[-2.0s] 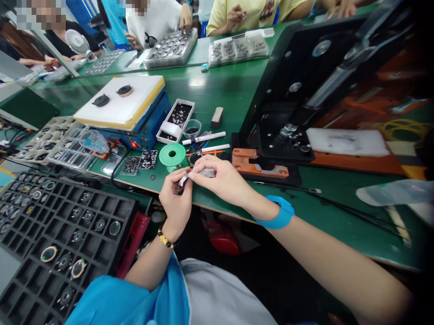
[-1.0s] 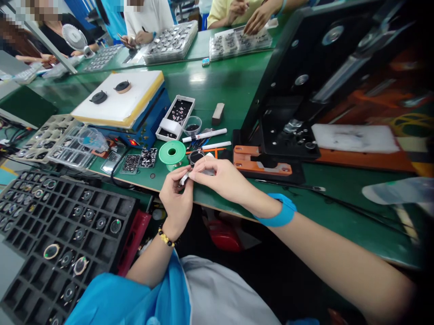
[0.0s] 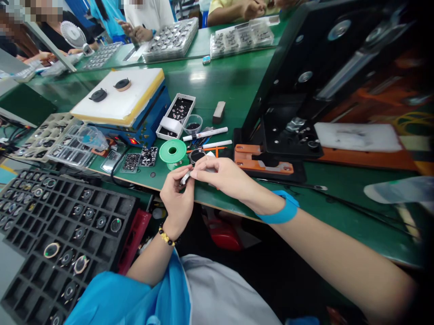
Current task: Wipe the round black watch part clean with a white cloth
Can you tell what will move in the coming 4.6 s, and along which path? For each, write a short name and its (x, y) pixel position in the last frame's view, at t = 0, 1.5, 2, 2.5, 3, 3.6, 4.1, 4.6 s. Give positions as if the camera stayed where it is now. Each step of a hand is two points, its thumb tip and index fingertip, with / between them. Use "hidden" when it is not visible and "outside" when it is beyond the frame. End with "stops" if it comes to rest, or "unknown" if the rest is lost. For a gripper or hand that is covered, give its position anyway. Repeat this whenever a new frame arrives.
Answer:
right hand: (191, 174)/(194, 180) (191, 172)/(192, 176) (186, 175)/(187, 174) (187, 179)/(190, 174) (192, 172)/(193, 175) (191, 174)/(193, 180) (193, 166)/(196, 174) (194, 168)/(190, 162)

